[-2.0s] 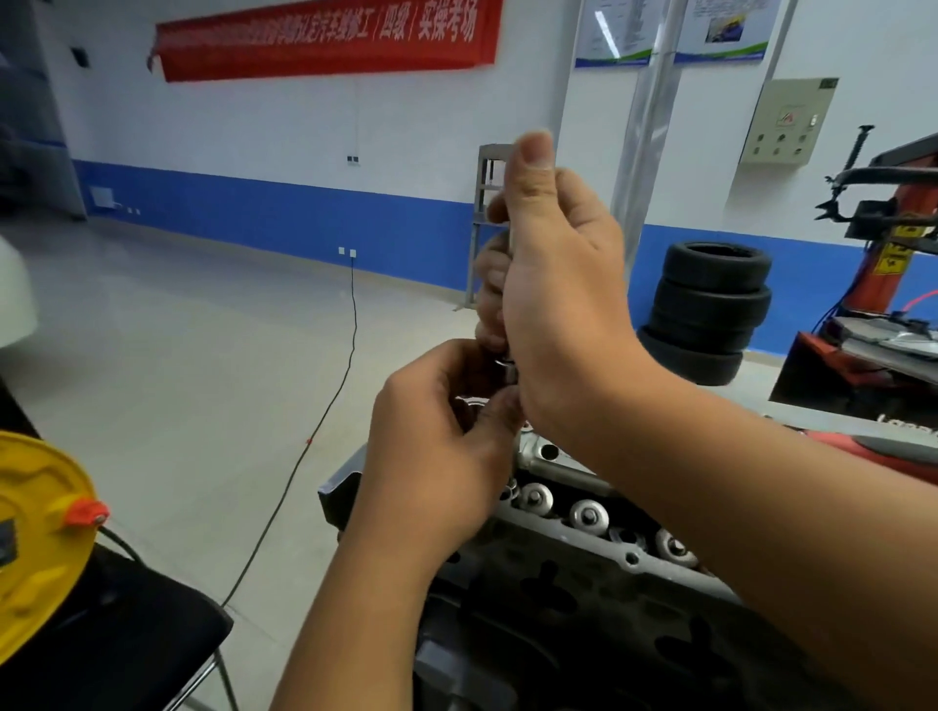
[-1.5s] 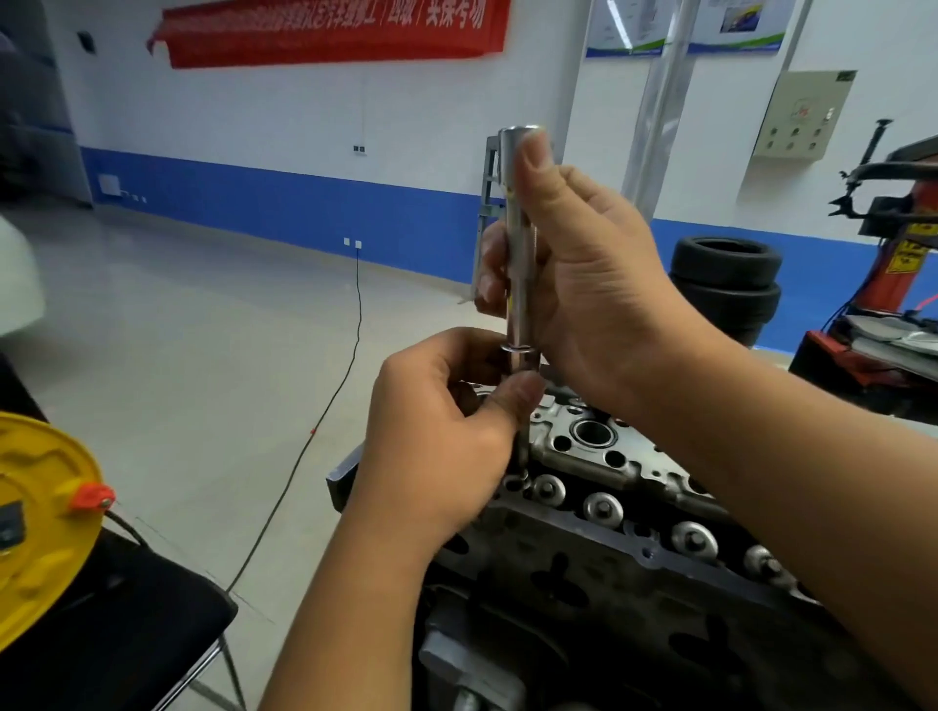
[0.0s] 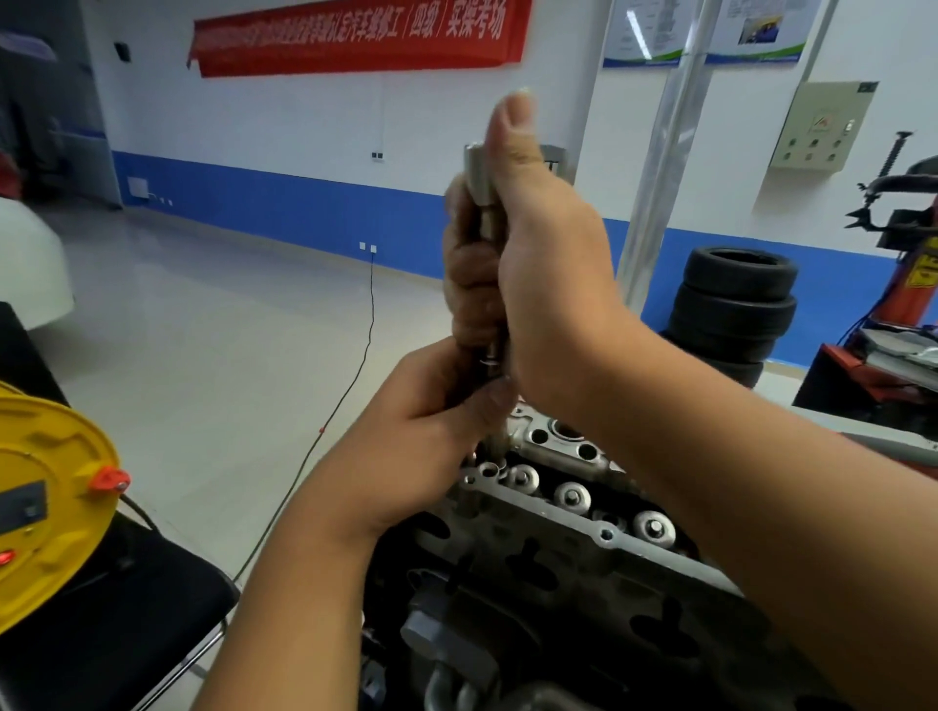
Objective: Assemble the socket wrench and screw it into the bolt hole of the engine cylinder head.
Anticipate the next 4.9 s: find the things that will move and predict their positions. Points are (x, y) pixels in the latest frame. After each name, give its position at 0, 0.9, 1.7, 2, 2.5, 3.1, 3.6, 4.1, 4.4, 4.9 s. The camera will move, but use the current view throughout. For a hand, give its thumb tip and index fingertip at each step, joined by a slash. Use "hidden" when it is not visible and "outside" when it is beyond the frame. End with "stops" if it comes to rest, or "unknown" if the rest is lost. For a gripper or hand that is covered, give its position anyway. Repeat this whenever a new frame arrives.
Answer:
chrome extension bar with bit socket: (491, 315) (504, 306) (504, 304) (495, 309) (509, 307) (496, 313) (484, 311) (479, 308) (490, 304) (497, 308)
left hand: (514, 382)/(530, 388) (515, 387)/(521, 380) (540, 362)/(516, 359) (524, 384)/(510, 354) (510, 381)/(523, 369) (506, 375)/(525, 392) (507, 384)/(516, 386) (498, 378)/(514, 370) (506, 396)/(513, 395) (526, 385)/(518, 369)
right hand: (501, 110)/(481, 236) (520, 94)/(493, 227) (524, 131)/(496, 200) (516, 129)/(446, 216) (525, 128)/(471, 216) (484, 84)/(492, 219) (361, 176)/(468, 210) (371, 158)/(460, 204) (403, 172)/(450, 219) (462, 122)/(477, 203)

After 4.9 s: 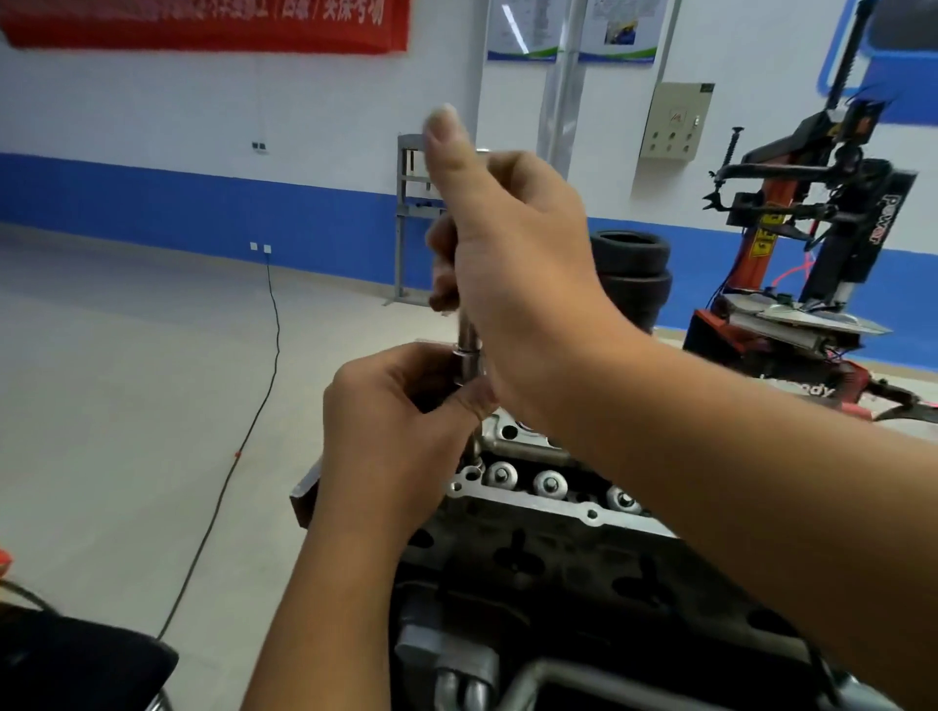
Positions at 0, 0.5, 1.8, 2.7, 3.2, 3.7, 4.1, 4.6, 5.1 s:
chrome extension bar with bit socket: (467, 317) (455, 314) (483, 309) (465, 309) (465, 306) (449, 309) (459, 305) stops
left hand: (498, 387)/(491, 373) (468, 386)/(462, 356) (501, 369)/(497, 352) (485, 402)/(477, 364) (475, 395)/(477, 365) (480, 373)/(481, 346) (474, 364)/(498, 358) (488, 356)/(486, 367) (522, 365)/(483, 368)
right hand: (424, 134)/(437, 213) (399, 149)/(395, 200) (491, 206)/(469, 249) (471, 198)/(417, 261) (437, 238)/(432, 268) (426, 230)/(417, 278) (439, 230)/(450, 267) (442, 223)/(446, 269) (441, 233)/(436, 276)

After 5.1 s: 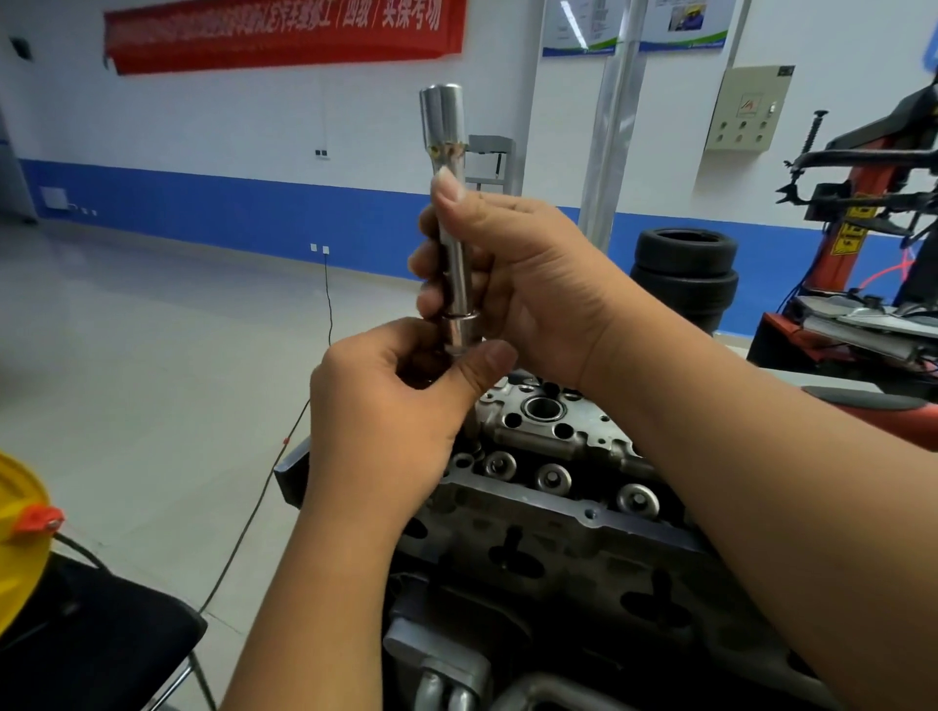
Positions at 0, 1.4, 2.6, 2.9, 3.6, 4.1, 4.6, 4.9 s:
left hand: (516, 339)/(480, 346) (460, 330)/(475, 320) (499, 333)/(491, 317) (478, 352)/(482, 331) (516, 356)/(488, 321) (497, 344)/(488, 325) (479, 352)/(496, 327) (470, 347)/(475, 334)
right hand: (430, 193)/(425, 241) (447, 176)/(435, 222) (453, 195)/(440, 218) (448, 188)/(413, 217) (445, 192)/(445, 224) (446, 192)/(441, 227) (448, 190)/(449, 221) (448, 183)/(423, 220)

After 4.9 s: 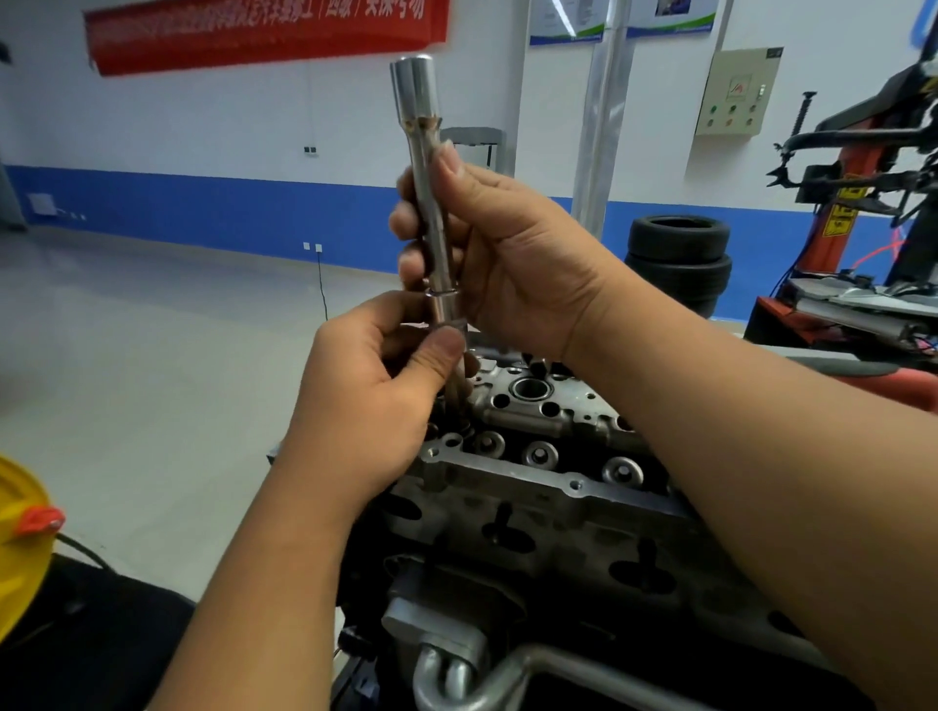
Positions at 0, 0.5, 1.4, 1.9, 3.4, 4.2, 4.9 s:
left hand: (455, 329)/(460, 316) (456, 329)/(471, 309) (450, 309)/(471, 312) (458, 312)/(475, 303) (456, 334)/(475, 280) (459, 348)/(469, 282) (454, 315)/(474, 279)
right hand: (427, 166)/(404, 204) (435, 155)/(403, 208) (427, 176)/(413, 218) (415, 189)/(413, 228) (413, 179)/(403, 225) (407, 186)/(405, 217) (420, 183)/(420, 218)

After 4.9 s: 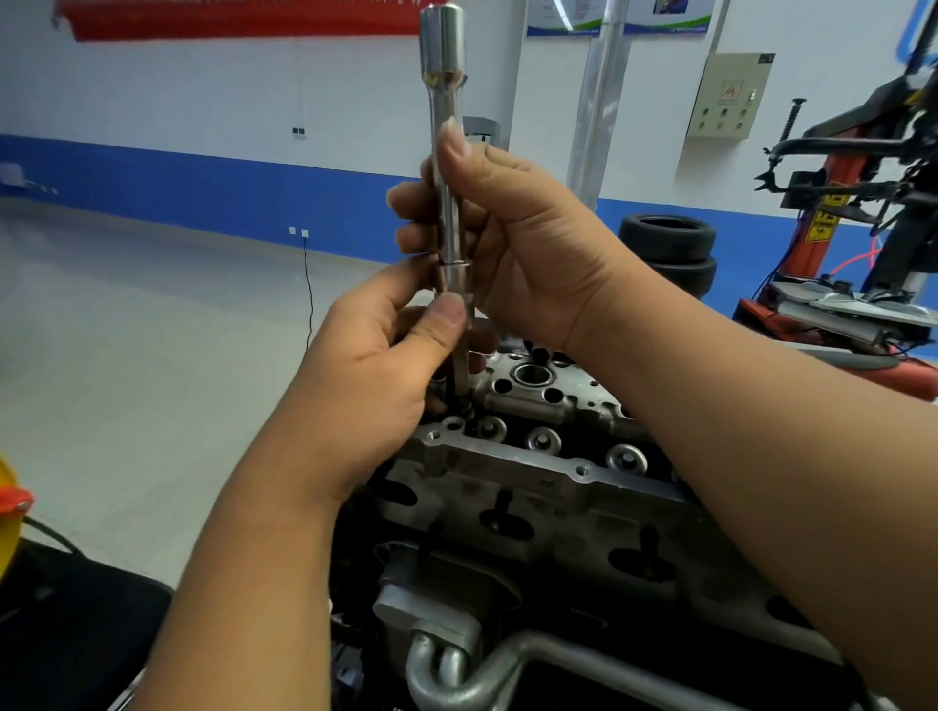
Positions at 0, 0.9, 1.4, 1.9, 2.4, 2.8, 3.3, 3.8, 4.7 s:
left hand: (461, 294)/(481, 258) (493, 310)/(471, 290) (477, 347)/(462, 308) (496, 328)/(475, 305) (472, 292)/(469, 284) (484, 291)/(461, 288) (483, 279)/(470, 293) (470, 284)/(471, 284) (471, 351)/(478, 308)
right hand: (429, 154)/(428, 190) (419, 149)/(408, 209) (441, 142)/(435, 189) (445, 156)/(430, 196) (430, 150)/(417, 191) (433, 161)/(421, 198) (443, 144)/(441, 193) (432, 142)/(421, 191) (448, 144)/(423, 192)

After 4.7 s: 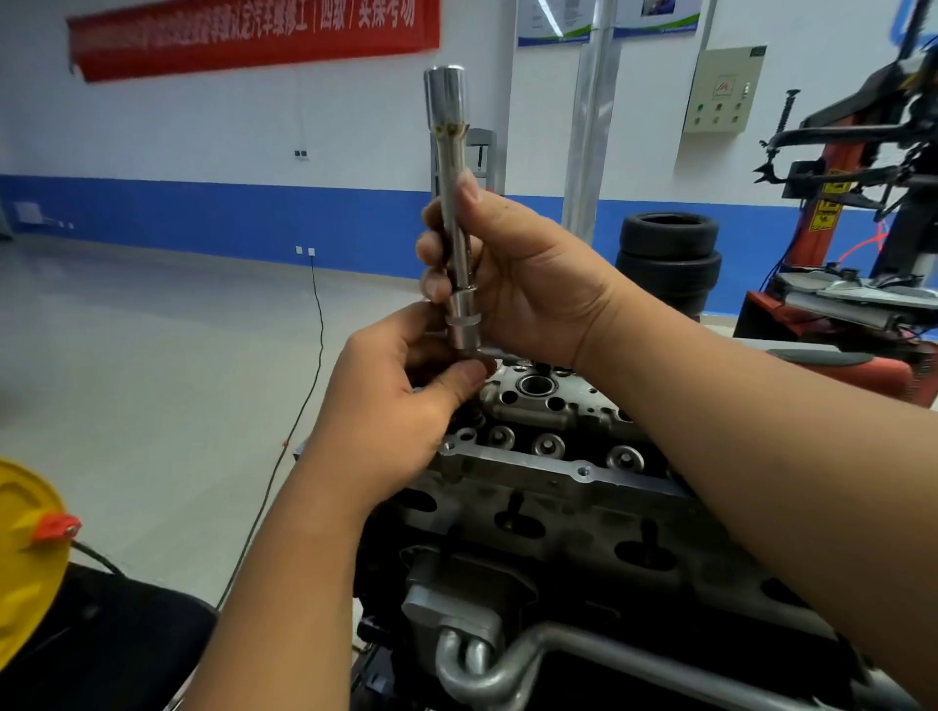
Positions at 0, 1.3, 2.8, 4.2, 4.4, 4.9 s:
left hand: (479, 367)/(483, 329) (497, 356)/(476, 328) (488, 340)/(483, 312) (487, 335)/(486, 315) (469, 328)/(490, 313) (475, 320)/(482, 308)
right hand: (448, 188)/(429, 230) (437, 217)/(421, 234) (445, 195)/(425, 237) (445, 204)/(439, 235) (443, 200)/(437, 235) (444, 197)/(422, 240)

